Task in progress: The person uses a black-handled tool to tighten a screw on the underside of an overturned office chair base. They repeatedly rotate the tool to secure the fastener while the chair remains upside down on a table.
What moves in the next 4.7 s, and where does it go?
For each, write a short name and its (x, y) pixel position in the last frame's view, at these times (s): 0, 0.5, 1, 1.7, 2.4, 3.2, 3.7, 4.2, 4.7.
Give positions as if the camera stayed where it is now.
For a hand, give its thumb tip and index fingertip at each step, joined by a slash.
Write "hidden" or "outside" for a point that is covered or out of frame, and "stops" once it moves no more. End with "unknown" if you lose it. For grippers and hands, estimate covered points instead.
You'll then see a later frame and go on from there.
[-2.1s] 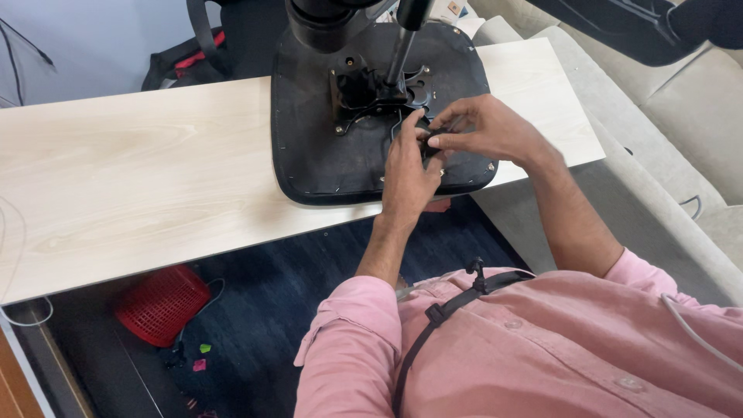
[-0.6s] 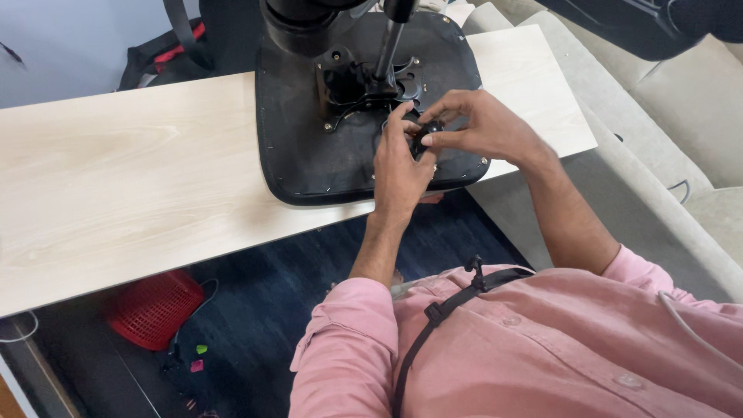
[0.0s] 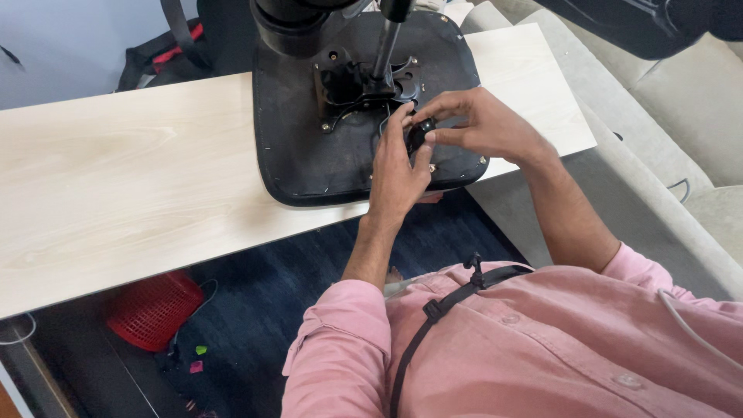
black-handled screwdriver: (419, 134) (419, 132) (425, 134) (425, 126) (425, 126) (432, 124) stops
left hand: (431, 145)/(409, 102) (438, 143)/(409, 108) (445, 139)/(420, 106) (437, 135)/(415, 104) (439, 135)/(422, 102) (436, 142)/(424, 99) (437, 134)/(423, 97) (442, 139)/(429, 91) (451, 137)/(427, 91)
right hand: (423, 140)/(412, 116) (427, 130)/(414, 118) (428, 134)/(421, 120) (434, 127)/(423, 113) (430, 132)/(423, 112) (433, 141)/(425, 113) (439, 127)/(425, 107) (435, 126)/(429, 110) (440, 123)/(445, 111)

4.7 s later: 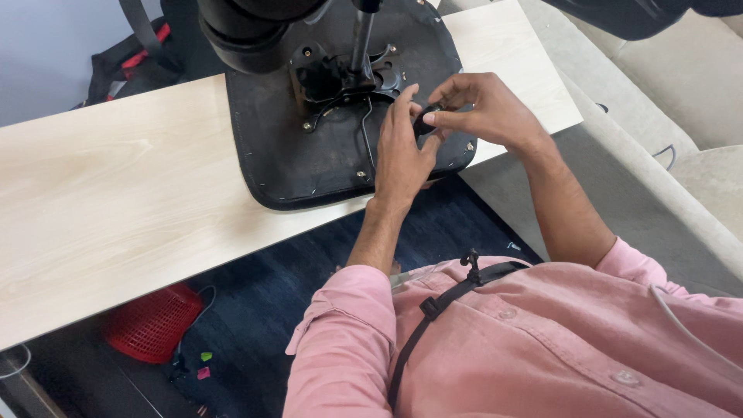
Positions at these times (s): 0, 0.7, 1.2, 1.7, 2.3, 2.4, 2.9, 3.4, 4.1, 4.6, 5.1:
left hand: (441, 134)/(415, 89) (434, 127)/(417, 83) (441, 132)/(417, 79) (444, 127)/(412, 76) (436, 126)/(419, 85) (435, 121)/(421, 79) (436, 124)/(415, 71) (443, 128)/(411, 74) (433, 124)/(416, 74) stops
right hand: (430, 121)/(434, 107) (437, 117)/(428, 96) (429, 117)/(421, 99) (432, 121)/(430, 102) (428, 116)/(431, 94) (430, 115)/(424, 96) (428, 116)/(424, 94) (433, 116)/(433, 99) (431, 116)/(428, 93) (427, 113)/(423, 97) (431, 114)/(439, 98)

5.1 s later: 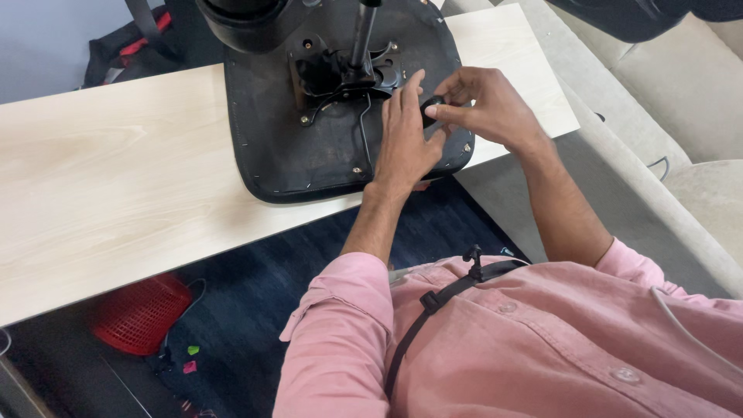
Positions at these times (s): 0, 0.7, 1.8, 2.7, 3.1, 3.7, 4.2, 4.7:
left hand: (447, 129)/(420, 69) (434, 120)/(418, 74) (432, 123)/(405, 67) (437, 124)/(412, 79) (432, 127)/(407, 79) (441, 124)/(404, 76) (431, 128)/(412, 79) (432, 129)/(410, 78)
right hand: (433, 112)/(441, 97) (434, 116)/(429, 92) (422, 115)/(417, 90) (425, 111)/(428, 89) (419, 116)/(418, 87) (423, 110)/(419, 95) (421, 118)/(418, 98) (422, 115)/(412, 95)

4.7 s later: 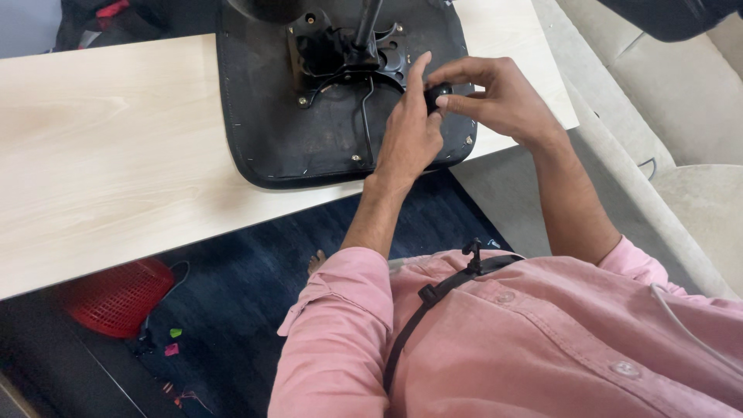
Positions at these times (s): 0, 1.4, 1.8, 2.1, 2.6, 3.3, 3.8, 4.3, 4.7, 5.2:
left hand: (443, 118)/(425, 61) (450, 124)/(423, 64) (446, 120)/(419, 67) (448, 123)/(424, 66) (449, 126)/(428, 76) (443, 117)/(424, 69) (456, 120)/(431, 72) (446, 126)/(433, 76) (445, 125)/(434, 73) (440, 119)/(427, 69)
right hand: (437, 103)/(428, 79) (439, 112)/(446, 87) (438, 110)/(441, 83) (440, 111)/(434, 85) (440, 115)/(440, 94) (443, 106)/(435, 81) (444, 108)/(437, 91) (440, 114)/(438, 94) (436, 115)/(439, 92) (441, 99)/(437, 82)

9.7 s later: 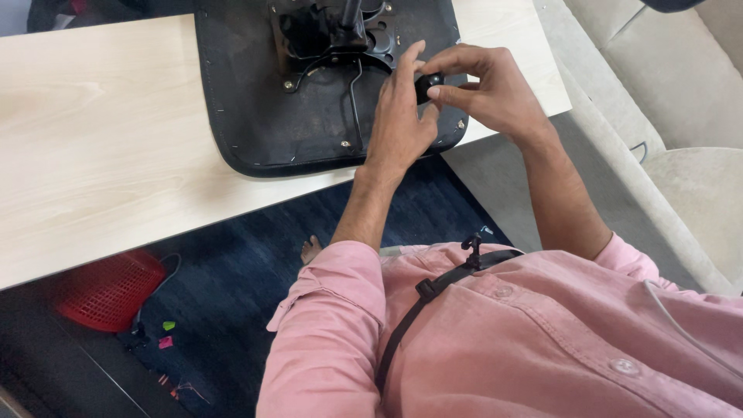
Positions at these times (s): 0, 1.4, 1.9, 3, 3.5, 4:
left hand: (437, 107)/(419, 47) (439, 102)/(418, 53) (438, 98)/(421, 42) (436, 105)/(412, 53) (441, 106)/(423, 63) (438, 109)/(417, 61)

